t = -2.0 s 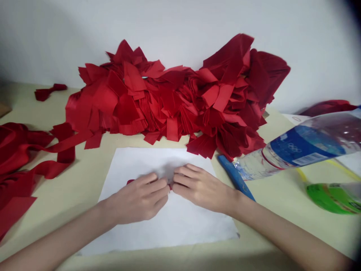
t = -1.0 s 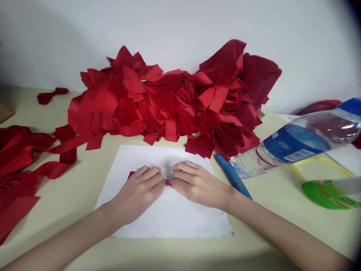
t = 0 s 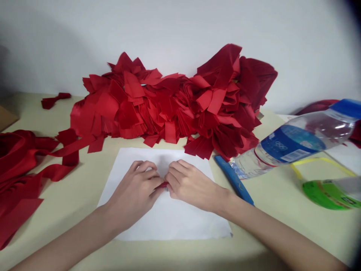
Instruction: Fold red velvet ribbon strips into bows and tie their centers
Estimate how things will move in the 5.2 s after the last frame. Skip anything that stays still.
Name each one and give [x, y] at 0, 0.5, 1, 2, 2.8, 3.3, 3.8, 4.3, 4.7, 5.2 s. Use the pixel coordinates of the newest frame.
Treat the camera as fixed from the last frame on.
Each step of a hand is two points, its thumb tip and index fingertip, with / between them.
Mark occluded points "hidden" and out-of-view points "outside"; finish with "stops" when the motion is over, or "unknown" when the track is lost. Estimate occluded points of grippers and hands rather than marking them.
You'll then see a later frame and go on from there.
red velvet ribbon bow: [164, 184] [168, 187] [156, 183] [152, 177] [154, 180] [157, 184] [161, 191] [155, 182] stops
clear plastic water bottle with blue label: [292, 144] [292, 144] [292, 144] [298, 140] [297, 139] [297, 139] [287, 158] [281, 157] stops
thin red thread: hidden hidden hidden hidden [249, 178] [253, 190] [171, 178] [179, 174] [162, 180] [170, 174]
left hand: [164, 182]/[164, 187] [161, 186]/[165, 194] [151, 180]/[158, 193] [151, 175]/[154, 179] [153, 180]/[156, 184] [156, 182]/[162, 182] [161, 188]/[166, 190] [156, 181]/[160, 184] [155, 178]/[160, 181] [157, 180]/[161, 181]
right hand: [168, 181]/[173, 182] [178, 190]/[175, 185] [261, 173]/[270, 154] [267, 184]/[262, 187] [263, 176]/[260, 179] [254, 181]/[259, 195] [178, 168]/[177, 177] [183, 200]/[214, 213] [165, 175]/[167, 179] [177, 168]/[178, 176]

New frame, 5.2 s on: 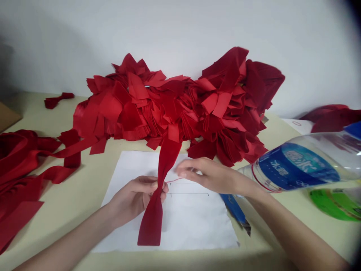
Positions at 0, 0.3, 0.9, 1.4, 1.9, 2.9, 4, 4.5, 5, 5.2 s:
thin red thread: [174, 180] [175, 181] [175, 183] [173, 183] [169, 189] [171, 180] hidden hidden hidden hidden
left hand: [161, 186]/[165, 187] [162, 186]/[166, 191] [162, 183]/[167, 187] [163, 184]/[170, 189] [163, 184]/[169, 188] [162, 181]/[170, 181] [166, 188]/[161, 189] [167, 194]/[164, 190] [163, 186]/[168, 185] [162, 183]/[169, 182]
right hand: [182, 173]/[182, 182] [164, 188]/[166, 197] [180, 178]/[185, 184] [177, 182]/[183, 187] [169, 184]/[171, 190] [172, 180]/[174, 187] [168, 185]/[171, 191] [169, 187]/[171, 192] [165, 183]/[168, 189] [165, 182]/[169, 189]

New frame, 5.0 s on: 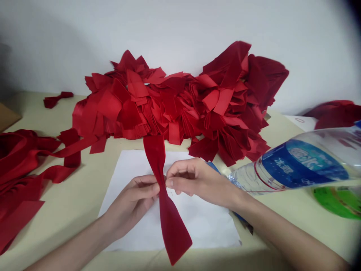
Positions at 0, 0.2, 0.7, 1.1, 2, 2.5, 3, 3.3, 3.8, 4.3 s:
red velvet ribbon bow: [162, 186] [162, 186] [161, 185] [161, 187] [166, 229] [166, 252] [161, 196] [159, 213] [166, 211] [166, 235]
thin red thread: hidden hidden [168, 180] [167, 182] hidden hidden [167, 194] hidden hidden hidden
left hand: [164, 185]/[170, 184] [163, 183]/[170, 181] [162, 182]/[167, 185] [161, 185]/[164, 189] [163, 234]/[167, 237] [170, 251]/[171, 244] [162, 194]/[166, 193] [160, 220]/[163, 217] [169, 208]/[169, 210] [162, 237]/[167, 239]
right hand: [166, 182]/[169, 189] [167, 181]/[170, 188] [169, 176]/[171, 184] [167, 180]/[170, 184] [174, 214]/[169, 210] [168, 234]/[169, 244] [171, 192]/[172, 203] [169, 203]/[169, 205] [173, 207]/[169, 216] [172, 213]/[169, 210]

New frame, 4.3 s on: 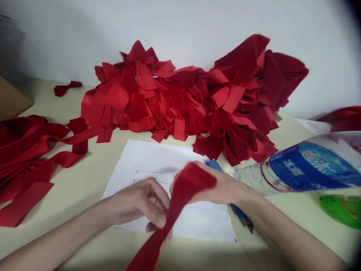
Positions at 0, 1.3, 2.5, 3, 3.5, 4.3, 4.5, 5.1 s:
red velvet ribbon bow: [169, 224] [167, 187] [188, 261] [171, 189] [172, 197] [172, 184] [171, 187] [166, 186]
clear plastic water bottle with blue label: [311, 166] [311, 166] [311, 166] [311, 166] [311, 166] [311, 166] [311, 171] [351, 180]
thin red thread: hidden [173, 187] hidden [176, 187] [179, 183] [183, 177] [184, 176] [191, 179]
left hand: [164, 226]/[169, 227] [169, 189]/[171, 190] outside/[182, 268] [173, 188]/[173, 191] [171, 194]/[176, 197] [174, 183]/[173, 190] [176, 186]/[173, 194] [171, 184]/[169, 194]
right hand: [175, 203]/[172, 201] [176, 188]/[177, 197] [181, 242]/[181, 237] [181, 189]/[180, 198] [174, 195]/[172, 191] [175, 182]/[176, 182] [190, 170]/[190, 178] [219, 173]/[216, 176]

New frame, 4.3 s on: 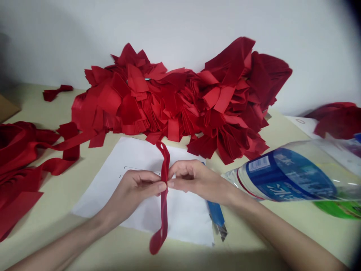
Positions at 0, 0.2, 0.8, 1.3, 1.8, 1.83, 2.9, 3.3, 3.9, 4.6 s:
red velvet ribbon bow: [165, 186] [164, 189] [160, 188] [157, 190] [154, 186] [154, 186] [147, 178] [147, 177] [150, 180] [154, 176]
blue utility knife: [214, 208] [214, 208] [214, 208] [214, 208] [210, 202] [210, 200] [181, 175] [179, 174] [182, 175] [181, 161]
clear plastic water bottle with blue label: [299, 174] [293, 167] [327, 173] [326, 177] stops
thin red thread: [177, 178] [178, 177] [186, 179] [179, 187] [176, 187] [176, 186] [158, 178] [157, 178] [160, 182] [230, 189]
left hand: [167, 184]/[166, 192] [169, 187]/[167, 196] [165, 186]/[163, 197] [162, 187]/[161, 198] [160, 184]/[160, 195] [159, 185]/[159, 195] [153, 175]/[150, 185] [153, 173]/[149, 184] [155, 176]/[154, 188] [158, 173]/[164, 179]
right hand: [168, 183]/[169, 184] [184, 171]/[184, 179] [212, 172]/[210, 176] [220, 177]/[218, 176] [214, 189]/[198, 195] [213, 187]/[198, 191] [172, 174]/[177, 173] [171, 175]/[176, 174] [174, 177]/[185, 175] [175, 171]/[177, 159]

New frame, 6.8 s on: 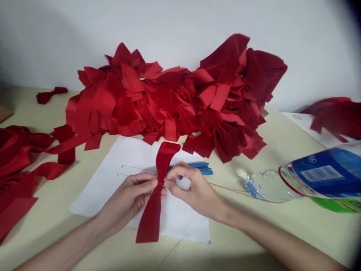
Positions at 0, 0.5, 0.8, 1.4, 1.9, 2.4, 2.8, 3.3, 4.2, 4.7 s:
red velvet ribbon bow: [161, 182] [160, 183] [162, 184] [161, 186] [159, 182] [163, 173] [169, 161] [170, 158] [159, 178] [162, 181]
left hand: [161, 180]/[163, 181] [161, 181]/[162, 182] [162, 181]/[162, 178] [165, 188]/[167, 188] [154, 190]/[157, 193] [155, 188]/[155, 170] [137, 160]/[137, 163] [139, 160]/[132, 166] [165, 190]/[166, 188] [170, 197]/[171, 198]
right hand: [168, 182]/[169, 190] [169, 183]/[170, 191] [168, 183]/[171, 191] [165, 185]/[169, 193] [166, 201]/[164, 177] [185, 163]/[181, 159] [195, 155]/[193, 155] [196, 155]/[198, 154] [178, 164]/[182, 170] [165, 180]/[167, 188]

